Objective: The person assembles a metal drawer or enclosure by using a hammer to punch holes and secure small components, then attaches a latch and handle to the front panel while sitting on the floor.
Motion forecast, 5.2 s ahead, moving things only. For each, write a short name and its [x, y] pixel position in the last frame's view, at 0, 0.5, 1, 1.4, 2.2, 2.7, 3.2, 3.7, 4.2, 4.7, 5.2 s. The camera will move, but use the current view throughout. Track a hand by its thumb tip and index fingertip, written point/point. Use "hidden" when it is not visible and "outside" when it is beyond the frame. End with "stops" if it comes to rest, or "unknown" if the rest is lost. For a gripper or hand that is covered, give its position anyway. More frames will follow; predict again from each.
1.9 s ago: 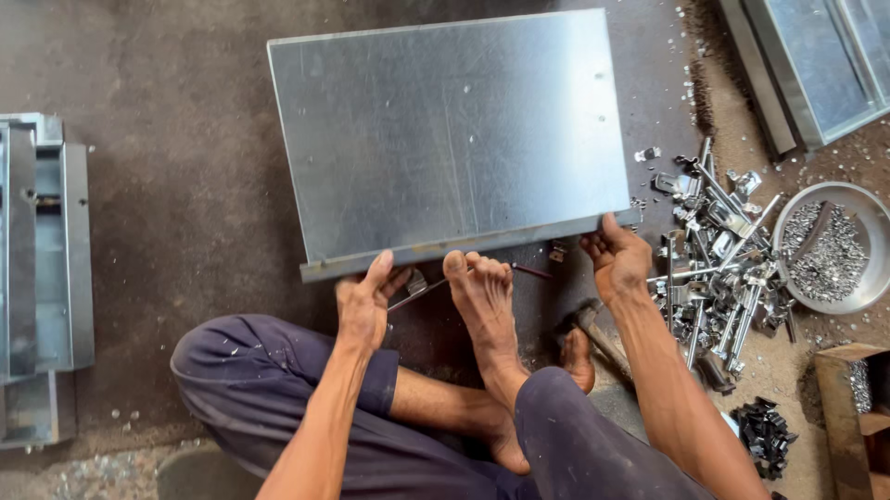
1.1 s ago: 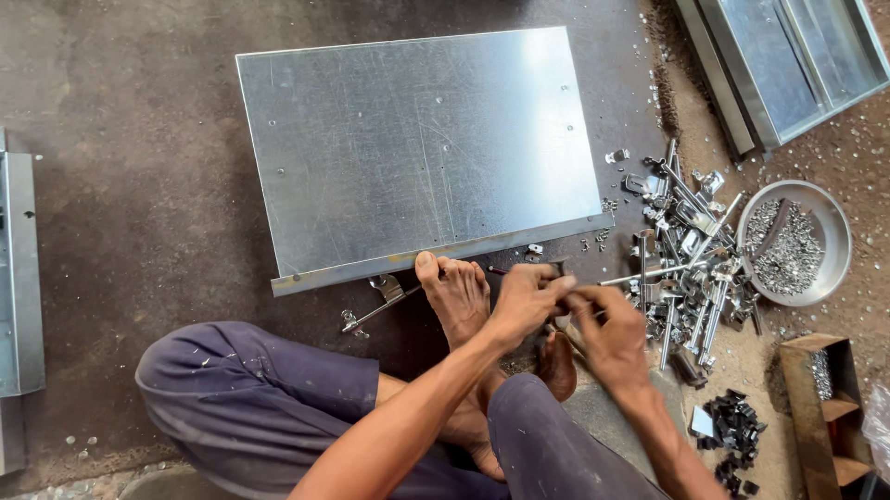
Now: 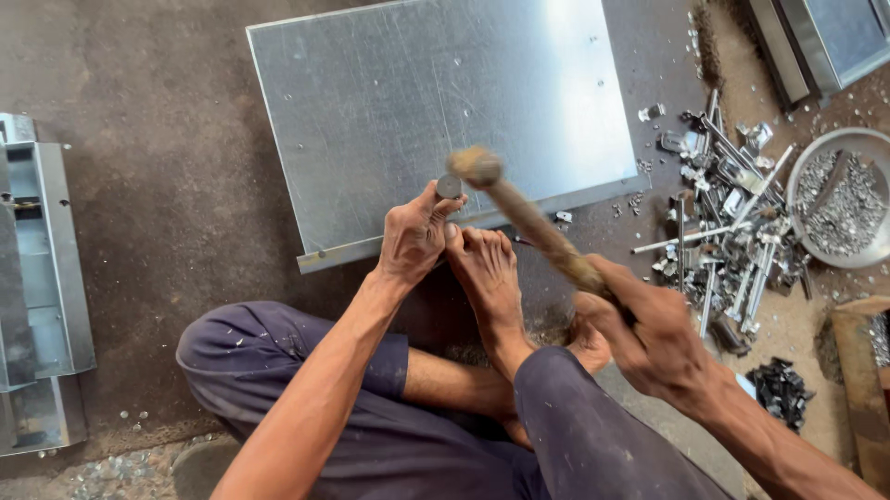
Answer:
ball-peen hammer with wooden handle: [542, 236] [588, 242] [558, 243] [564, 236] [598, 257] [669, 236] [600, 235] [634, 197] [712, 143] [669, 192] [666, 180]
steel punch with round head: [449, 196] [450, 193] [447, 194] [453, 198] [450, 189] [478, 186] [485, 192] [514, 141] [516, 148] [516, 152] [523, 161]
left hand: [446, 198]/[449, 173] [448, 198]/[451, 178] [448, 193]/[448, 181] [453, 199]/[454, 184] [449, 191]/[450, 176] [476, 191]/[476, 168] [474, 187]/[480, 171] [514, 150]/[519, 134] [514, 150]/[516, 130] [516, 160]/[521, 138] [522, 168]/[521, 160]
right hand: [587, 300]/[581, 257] [617, 320]/[619, 271] [577, 285]/[578, 261] [594, 292]/[586, 271] [601, 317]/[599, 281] [649, 324]/[656, 285] [603, 312]/[603, 297] [609, 282]/[603, 260] [658, 264]/[645, 245] [627, 296]/[634, 267] [632, 286]/[627, 268]

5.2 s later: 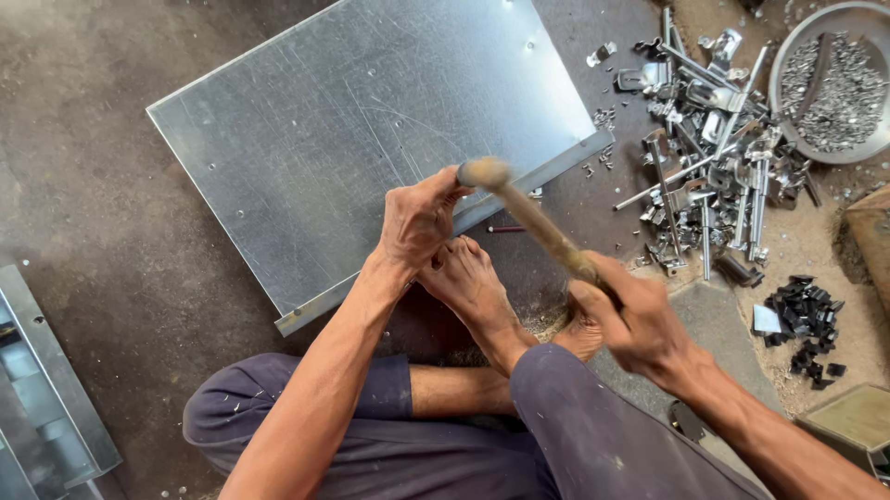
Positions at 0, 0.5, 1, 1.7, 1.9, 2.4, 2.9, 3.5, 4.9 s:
galvanized sheet metal tray panel: [378, 142] [378, 142] [379, 175] [357, 157] stops
ball-peen hammer with wooden handle: [542, 229] [562, 239] [480, 293] [302, 230] [314, 220] [193, 218] [236, 236] [106, 211] [449, 249]
steel punch with round head: [462, 182] [281, 219] [150, 316] [285, 175] [301, 171] [314, 171] [298, 162] [307, 156] [230, 159]
left hand: [463, 189]/[459, 182] [307, 216]/[304, 207] [197, 292]/[200, 287] [347, 170]/[342, 156] [353, 171]/[348, 158] [359, 169]/[354, 158] [350, 162]/[349, 152] [358, 161]/[354, 152] [310, 161]/[307, 142]
right hand: [593, 288]/[587, 268] [590, 288]/[588, 267] [576, 301]/[574, 275] [486, 251]/[486, 228] [498, 254]/[497, 233] [488, 240]/[479, 222] [506, 263]/[496, 225] [489, 236]/[481, 214] [563, 291]/[558, 258]

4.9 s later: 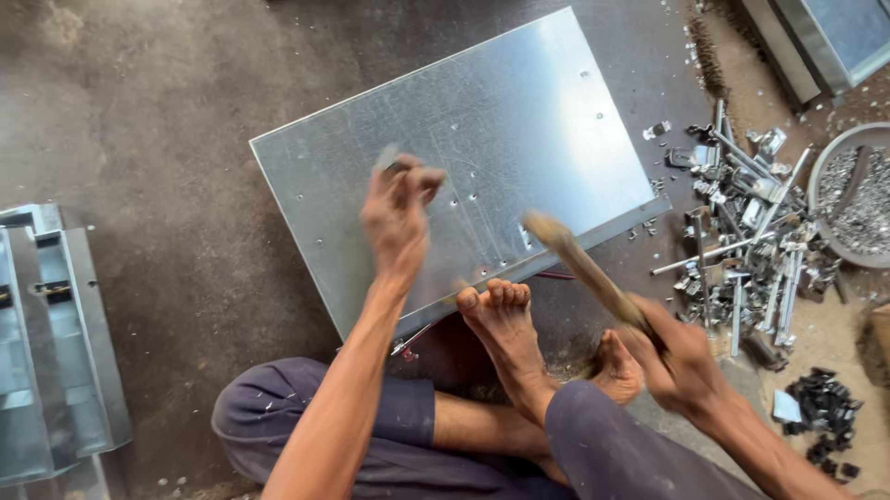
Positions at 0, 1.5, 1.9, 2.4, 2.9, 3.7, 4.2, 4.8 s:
galvanized sheet metal tray panel: [456, 178] [456, 178] [456, 178] [453, 173] [429, 183] stops
ball-peen hammer with wooden handle: [595, 281] [562, 239] [613, 318] [574, 342] stops
steel punch with round head: [398, 167] [439, 194] [401, 242] [444, 399] stops
small shiny latch catch: hidden hidden hidden hidden hidden [427, 333] [418, 335] [472, 281]
left hand: [411, 176]/[412, 158] [438, 197]/[443, 187] [417, 247]/[423, 241] [420, 326]/[410, 301] [455, 389]/[451, 342] [435, 343]/[424, 324] [422, 354]/[406, 336] [476, 303]/[478, 281]
right hand: [625, 335]/[621, 302] [607, 307]/[602, 265] [656, 360]/[657, 330] [584, 248]/[576, 229] [639, 245]/[641, 231] [638, 221]/[640, 210] [561, 281]/[559, 274] [494, 297]/[495, 285]

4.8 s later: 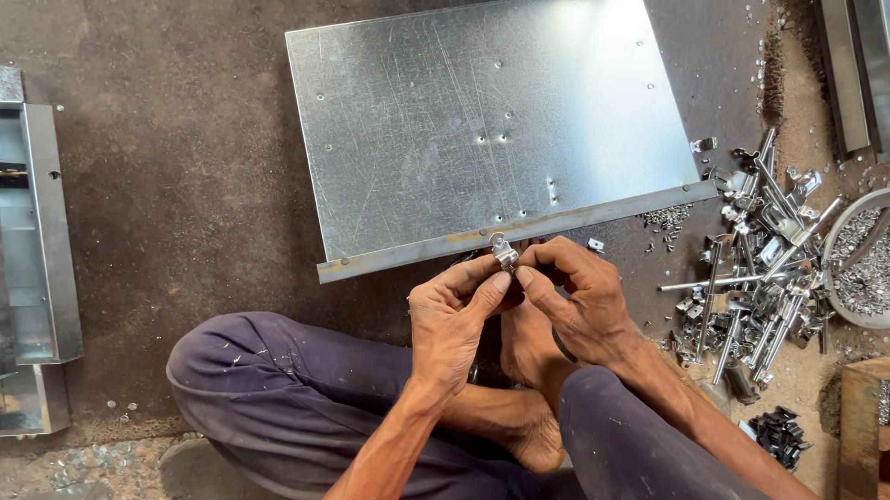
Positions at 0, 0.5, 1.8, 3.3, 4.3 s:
galvanized sheet metal tray panel: [494, 128] [494, 128] [494, 128] [471, 131] [444, 164]
small shiny latch catch: [503, 253] [503, 258] [520, 208] [525, 225] hidden
left hand: [505, 277]/[510, 253] [504, 285]/[504, 261] [508, 204]/[507, 196] [367, 267]/[384, 243] [463, 228]/[470, 223]
right hand: [523, 275]/[524, 263] [528, 278]/[525, 266] [533, 202]/[534, 191] [518, 240]/[527, 218] [563, 240]/[507, 227]

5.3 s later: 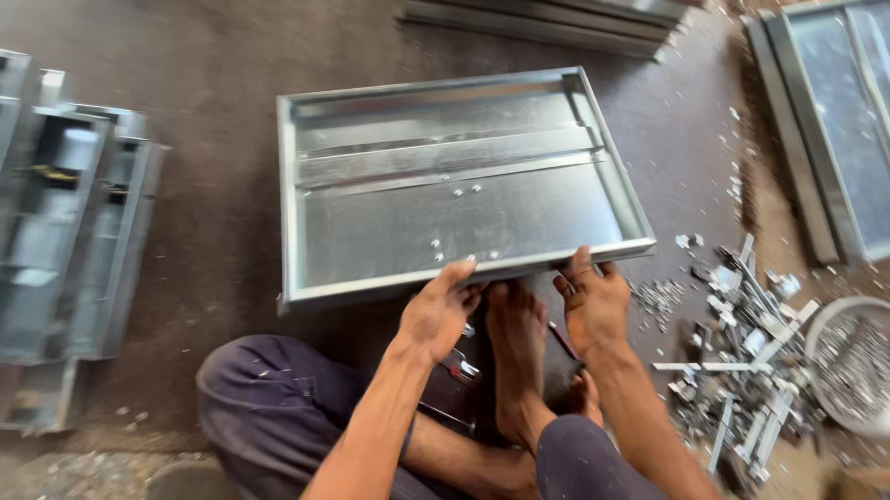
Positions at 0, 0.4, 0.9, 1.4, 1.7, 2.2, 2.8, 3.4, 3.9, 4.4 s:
galvanized sheet metal tray panel: [456, 187] [447, 195] [455, 202] [454, 202] [449, 196] [457, 194] [478, 191] [479, 183] [499, 175] [509, 179]
ball-peen hammer with wooden handle: hidden hidden [634, 427] [563, 346] [534, 314] [684, 377] [608, 231] [622, 215] [617, 228] [557, 304]
left hand: [467, 266]/[472, 263] [473, 291]/[476, 286] [465, 300]/[466, 293] [471, 301]/[478, 295] [472, 299]/[476, 290] [473, 303]/[475, 293] [445, 279]/[455, 275] [498, 276]/[498, 289] [501, 286]/[489, 273] [482, 284]/[484, 274]
right hand: [583, 255]/[575, 248] [574, 277]/[575, 272] [630, 448]/[660, 425] [589, 398]/[582, 398] [572, 370]/[575, 379] [563, 364]/[562, 362] [575, 295]/[603, 287] [595, 264]/[607, 265] [595, 295]/[611, 300] [578, 355]/[582, 348]

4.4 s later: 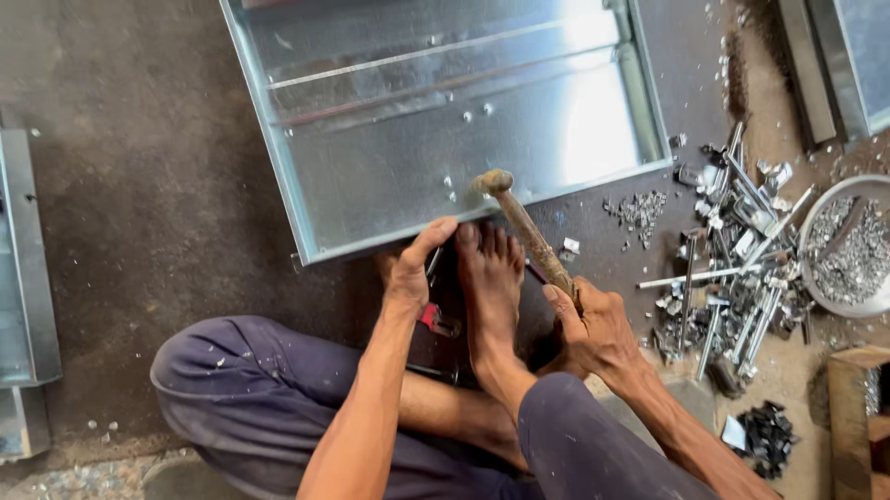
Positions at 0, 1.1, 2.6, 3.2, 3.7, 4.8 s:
galvanized sheet metal tray panel: [452, 104] [508, 94] stops
ball-peen hammer with wooden handle: [534, 243] [630, 326] [677, 341] stops
small shiny latch plate: [570, 247] [570, 247] [561, 235] [571, 241] [562, 257] [547, 254]
left hand: [450, 230]/[452, 217] [449, 257]/[435, 267] [559, 254]/[561, 244] [565, 259]/[569, 250] [552, 262]/[558, 252] [494, 236]/[508, 206]
right hand: [561, 295]/[566, 285] [633, 366]/[645, 371] [586, 257]/[585, 242] [586, 261]/[586, 250] [582, 267]/[575, 252] [571, 264]/[562, 245]

